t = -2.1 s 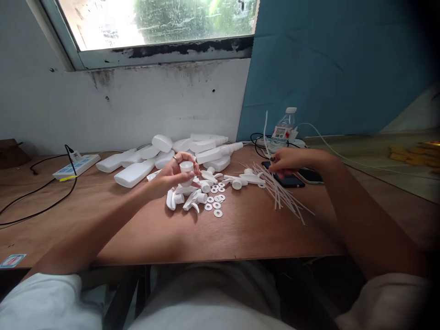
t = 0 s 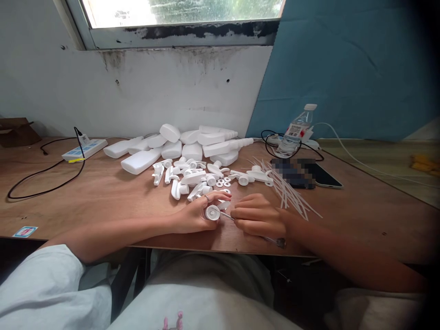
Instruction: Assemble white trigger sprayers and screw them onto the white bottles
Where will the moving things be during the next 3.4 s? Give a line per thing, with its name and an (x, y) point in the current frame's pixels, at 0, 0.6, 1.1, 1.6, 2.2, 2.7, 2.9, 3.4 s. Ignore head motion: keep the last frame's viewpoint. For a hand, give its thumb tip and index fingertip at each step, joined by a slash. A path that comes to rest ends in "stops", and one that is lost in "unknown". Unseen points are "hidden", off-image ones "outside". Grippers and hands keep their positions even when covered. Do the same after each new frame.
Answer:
slim metal tool: (250, 228) (248, 238) (251, 236) (249, 225) (246, 200) (236, 195) (236, 193) (231, 195)
left hand: (218, 222)/(233, 201) (221, 225)/(229, 210) (226, 226)/(232, 213) (228, 222)/(233, 211) (227, 222)/(231, 223) (227, 215)/(229, 216) stops
right hand: (246, 233)/(245, 230) (244, 248)/(244, 241) (240, 241)/(247, 238) (237, 215)/(247, 231) (238, 198)/(240, 205) (232, 190)/(234, 194) (232, 190)/(233, 193) (226, 192)/(223, 193)

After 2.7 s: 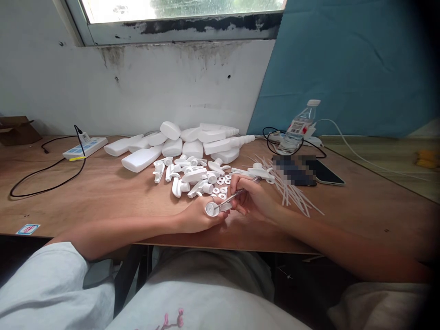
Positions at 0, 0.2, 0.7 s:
right hand: (233, 187)/(236, 192) (234, 187)/(234, 191) (227, 190)/(225, 191)

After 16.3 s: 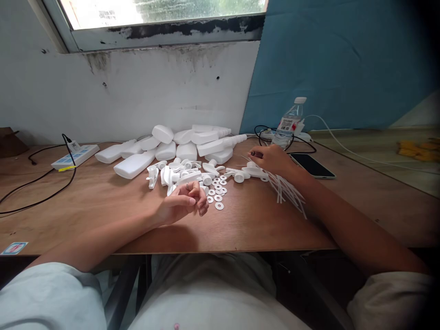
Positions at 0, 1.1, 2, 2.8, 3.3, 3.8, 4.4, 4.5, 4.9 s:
white trigger sprayer head: (254, 171) (254, 171) (254, 171) (254, 171) (254, 171) (254, 171) (245, 151) (248, 152) (231, 181)
left hand: (197, 203)/(189, 198) (201, 206)/(190, 199) (190, 181)/(188, 181) unknown
right hand: (250, 156)/(249, 157) (250, 157)/(247, 158) (250, 155)/(250, 156) (260, 157)/(257, 157) (253, 162)/(255, 164) (252, 164)/(250, 163) (252, 147)/(253, 142) (252, 147)/(254, 143) (241, 178)/(238, 166)

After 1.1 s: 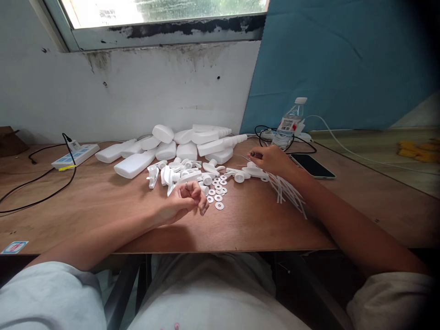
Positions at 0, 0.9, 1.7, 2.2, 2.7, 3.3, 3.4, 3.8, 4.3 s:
white trigger sprayer head: (254, 171) (254, 171) (254, 171) (254, 171) (254, 171) (245, 151) (248, 152) (231, 181) (232, 212)
left hand: (202, 206)/(191, 199) (190, 181)/(188, 181) unknown
right hand: (250, 157)/(248, 158) (251, 155)/(250, 156) (260, 157)/(257, 157) (254, 162)/(255, 164) (253, 164)/(251, 163) (252, 147)/(253, 142) (252, 147)/(255, 143) (241, 178)/(239, 166) (258, 175)/(258, 176)

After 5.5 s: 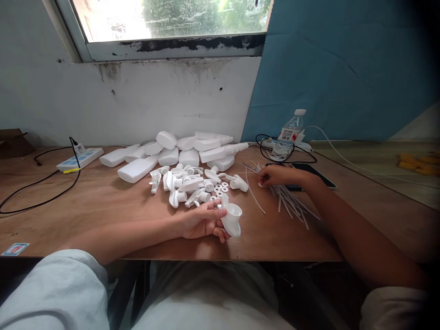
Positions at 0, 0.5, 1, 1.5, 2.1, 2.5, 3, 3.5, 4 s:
white trigger sprayer head: (231, 219) (231, 217) (226, 211) (226, 204) (222, 208) (222, 211) (221, 216) stops
white ring gasket: (262, 183) (243, 174) hidden hidden hidden hidden hidden hidden hidden
thin white dip tube: (252, 192) (252, 192) (252, 192) (252, 192) (252, 192) (252, 192) (254, 190) (252, 138) (269, 155)
left hand: (225, 211)/(228, 210) (225, 207)/(226, 210) (221, 200)/(229, 213) (222, 204)/(222, 195) (231, 217)/(226, 202) (231, 221)/(229, 205) (232, 228)/(226, 212) (236, 232)/(234, 224) (235, 230)/(235, 223)
right hand: (262, 187)/(263, 186) (244, 176)/(243, 177) (234, 200)/(224, 201) (238, 199)/(223, 190) (232, 190)/(224, 190) (243, 187)/(256, 192) (260, 202)/(272, 202) (240, 177)/(244, 180) (232, 202)/(230, 204)

